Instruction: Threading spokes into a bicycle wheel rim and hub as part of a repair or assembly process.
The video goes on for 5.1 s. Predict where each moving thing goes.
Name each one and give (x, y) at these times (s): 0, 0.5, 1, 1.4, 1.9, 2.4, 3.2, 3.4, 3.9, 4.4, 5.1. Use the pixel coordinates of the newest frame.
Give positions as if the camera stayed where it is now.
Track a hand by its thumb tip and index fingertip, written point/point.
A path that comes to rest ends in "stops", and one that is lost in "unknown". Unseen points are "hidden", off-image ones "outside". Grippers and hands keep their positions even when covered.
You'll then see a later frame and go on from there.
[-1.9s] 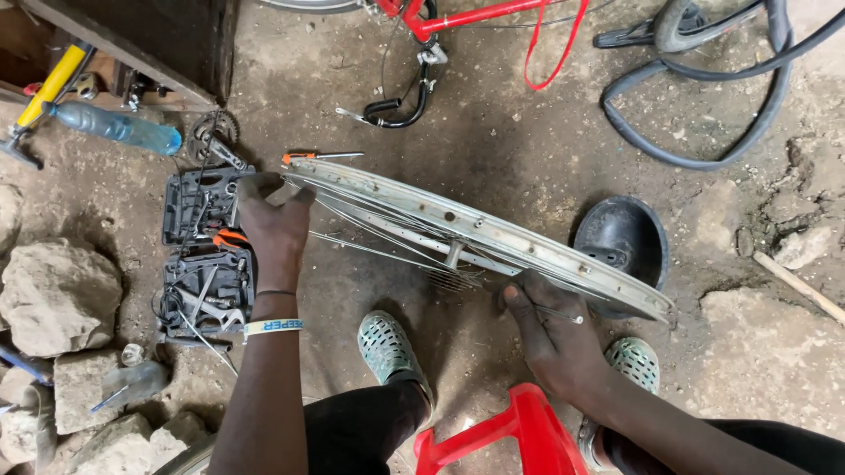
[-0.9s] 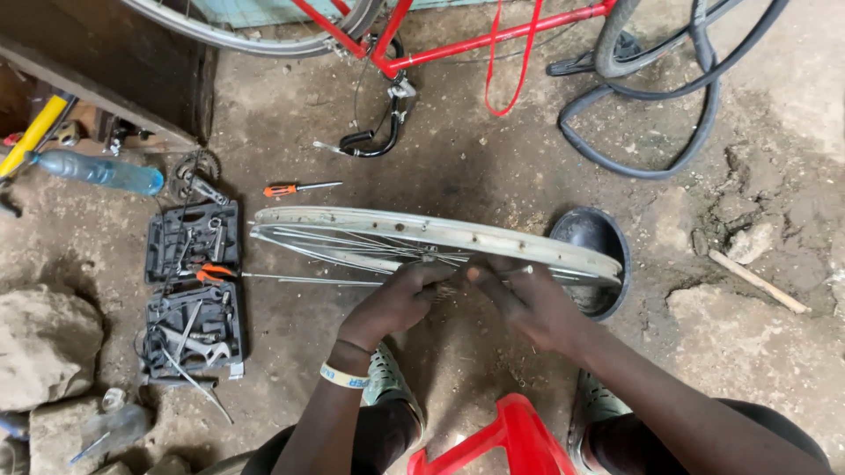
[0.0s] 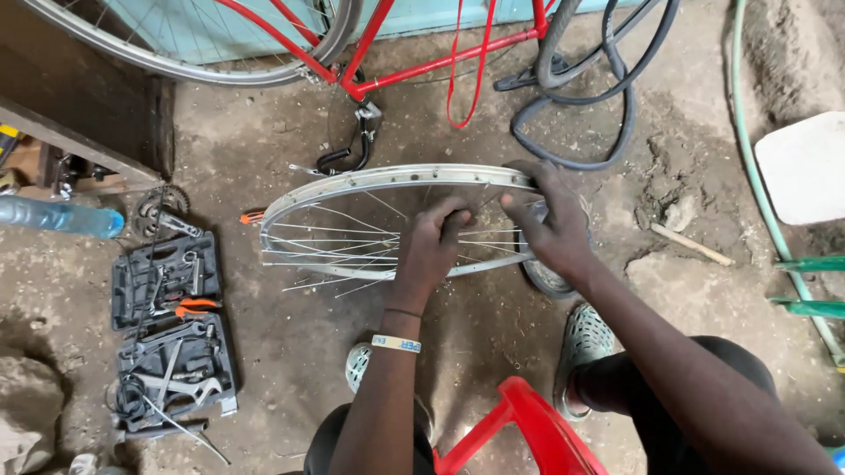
silver spoked bicycle wheel: (416, 222) (477, 196) (506, 187) (473, 189) (453, 188) (469, 186) (473, 185) (482, 174) (505, 180) (507, 177) (499, 179)
left hand: (470, 210)/(476, 210) (465, 196)/(476, 199) (491, 196)/(499, 199) (481, 191)/(491, 193) (453, 194)/(462, 195) (491, 195)/(500, 191) (496, 195)/(503, 186) (500, 178)/(507, 176) (509, 181)/(521, 170) (519, 179)/(531, 183) (509, 181)/(521, 172)
right hand: (499, 198)/(505, 164) (502, 164)/(499, 141) (525, 152)/(535, 125) (532, 160)/(546, 149) (514, 177)/(529, 162) (501, 184)/(518, 160) (519, 165)/(522, 151) (513, 159)/(520, 144) (515, 151)/(521, 149) (527, 147)/(522, 140) (495, 180)/(498, 177)

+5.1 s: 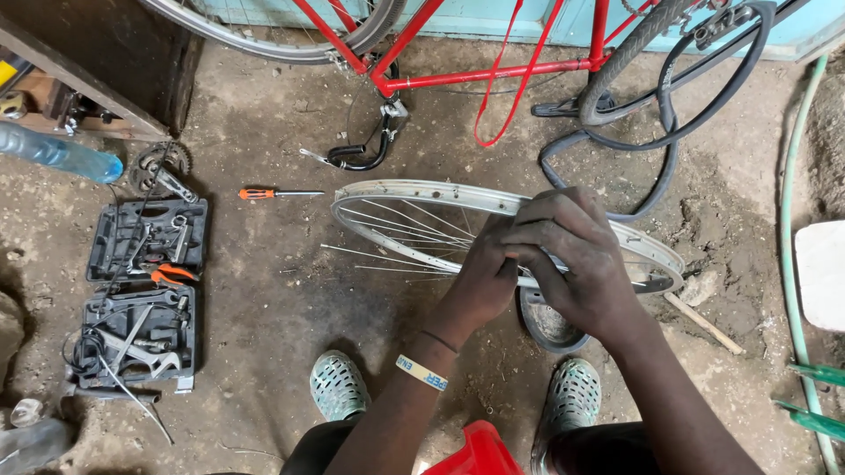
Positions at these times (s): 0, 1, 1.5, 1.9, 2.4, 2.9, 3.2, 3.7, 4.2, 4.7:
silver spoked bicycle wheel: (504, 239) (509, 238) (514, 240) (519, 240) (529, 239) (521, 242) (524, 241) (522, 241) (514, 243) (521, 240)
left hand: (517, 238)/(534, 228) (508, 241)/(538, 227) (507, 240)/(532, 238) (500, 251)/(530, 248) (527, 248)/(551, 234) (495, 245)/(518, 226) (504, 246)/(528, 234) (509, 241)/(529, 250) (499, 237)/(511, 252) (493, 228)/(507, 243)
right hand: (496, 248)/(500, 245) (499, 242)/(488, 239) (503, 246)/(488, 249) (494, 255)/(496, 249) (490, 263)/(492, 256) (503, 253)/(499, 255) (495, 253)/(494, 252) (505, 250)/(479, 256) (569, 202)/(574, 204) (567, 195)/(578, 200)

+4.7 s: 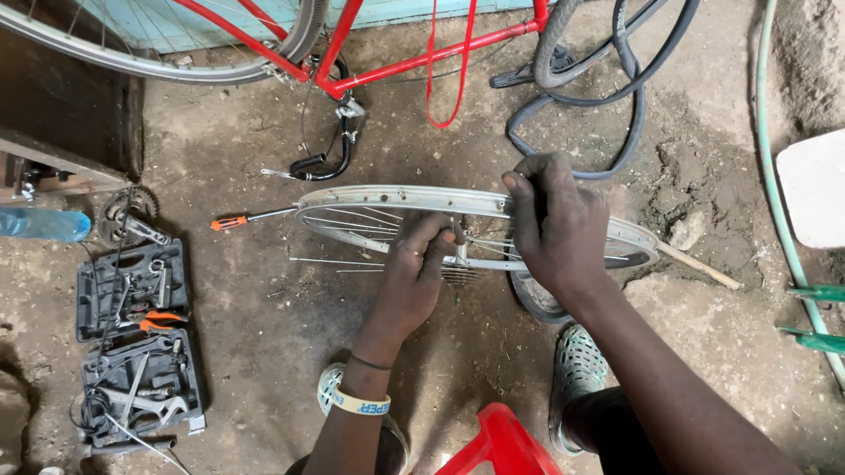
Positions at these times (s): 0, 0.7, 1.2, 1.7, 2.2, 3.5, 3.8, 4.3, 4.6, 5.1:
silver spoked bicycle wheel: (474, 231) (474, 229) (479, 228) (487, 224) (490, 221) (417, 169) (420, 170) (409, 175) (457, 174) (441, 194)
left hand: (444, 224)/(463, 235) (454, 244)/(457, 247) (449, 226)/(471, 210) (467, 218)/(486, 224) (467, 241)/(475, 250) (420, 185)/(428, 209) (422, 192)/(431, 218) (397, 185)/(413, 207) (399, 178)/(415, 196) (432, 191)/(452, 194)
right hand: (509, 177)/(522, 180) (513, 170)/(523, 173) (514, 170)/(524, 173) (518, 166)/(528, 168) (539, 160)/(547, 162) (469, 211)/(465, 230) (437, 214)/(444, 229) (422, 231)/(429, 238) (432, 225)/(438, 235) (447, 223)/(455, 232)

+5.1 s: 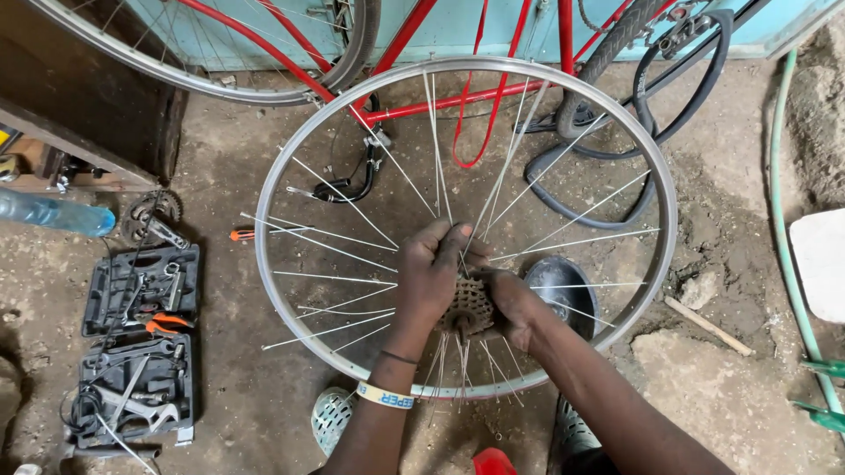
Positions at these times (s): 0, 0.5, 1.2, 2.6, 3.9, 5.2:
silver spoked bicycle wheel: (465, 231) (465, 241) (466, 246) (486, 231) (469, 231) (463, 242)
left hand: (460, 227)/(478, 232) (473, 235)/(489, 244) (467, 236)/(480, 243) (404, 222)/(420, 222) (464, 231)/(472, 229) (459, 238)/(478, 251)
right hand: (467, 259)/(473, 268) (464, 265)/(467, 276) (465, 266)/(464, 277) (455, 265)/(454, 277) (462, 271)/(453, 288) (466, 288)/(455, 287)

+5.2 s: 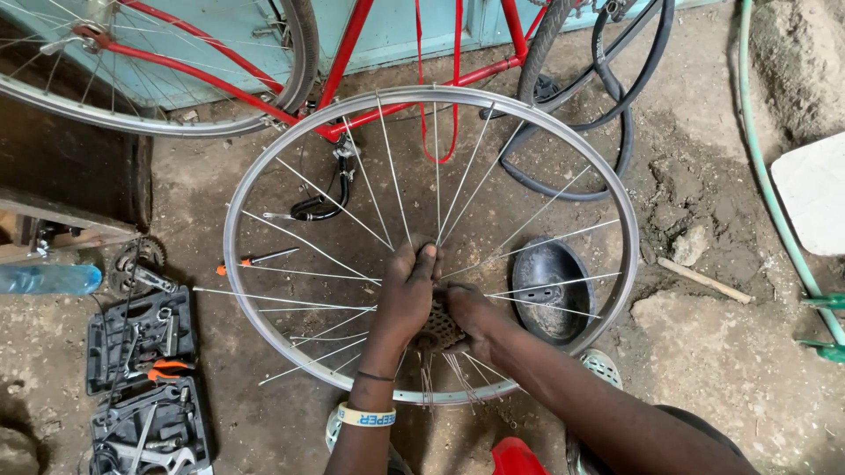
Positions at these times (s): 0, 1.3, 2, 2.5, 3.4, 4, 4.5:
silver spoked bicycle wheel: (430, 247) (420, 246) (425, 244) (415, 269) (396, 273) (394, 292) (437, 270)
left hand: (422, 245)/(444, 255) (424, 236)/(445, 236) (422, 238)/(419, 222) (385, 226)/(394, 225) (409, 260)/(414, 264) (418, 260)/(431, 269) (436, 257)/(445, 264)
right hand: (443, 291)/(434, 291) (418, 280)/(425, 292) (421, 283)/(424, 298) (410, 307)/(419, 318) (420, 299)/(426, 307) (521, 198)/(529, 200) (495, 200)/(502, 208)

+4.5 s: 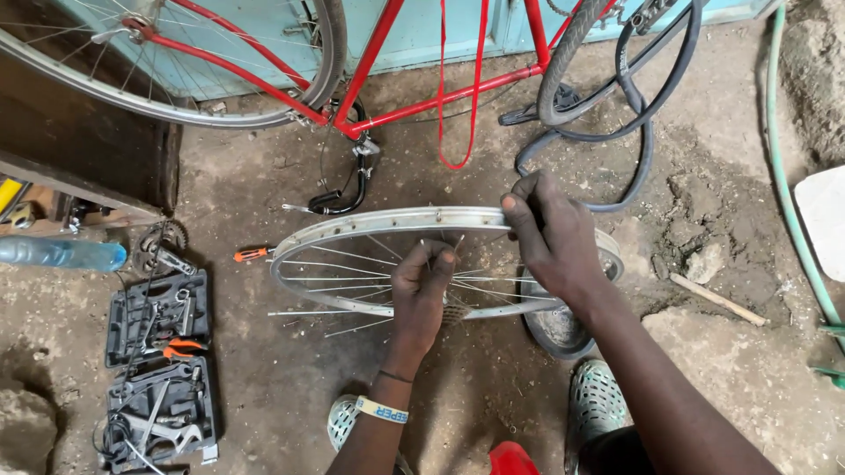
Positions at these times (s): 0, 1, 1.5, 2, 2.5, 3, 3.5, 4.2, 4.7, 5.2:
silver spoked bicycle wheel: (446, 264) (453, 265) (442, 273) (416, 278) (387, 279) (405, 286) (405, 287) (406, 285) (399, 287) (394, 280)
left hand: (446, 252)/(455, 260) (475, 262)/(478, 265) (467, 258)/(470, 258) (465, 256)/(465, 256) (445, 257)/(452, 258) (460, 265)/(468, 264) (463, 266)/(471, 268) (460, 268)/(469, 271) (457, 269)/(465, 274) (450, 269)/(461, 276)
right hand: (507, 199)/(512, 207) (541, 211)/(536, 220) (533, 214)/(522, 199) (490, 233)/(477, 233) (456, 235)/(448, 231) (461, 240)/(491, 250) (477, 218)/(497, 240) (458, 237)/(494, 252) (465, 233)/(483, 245) (463, 241)/(484, 251)

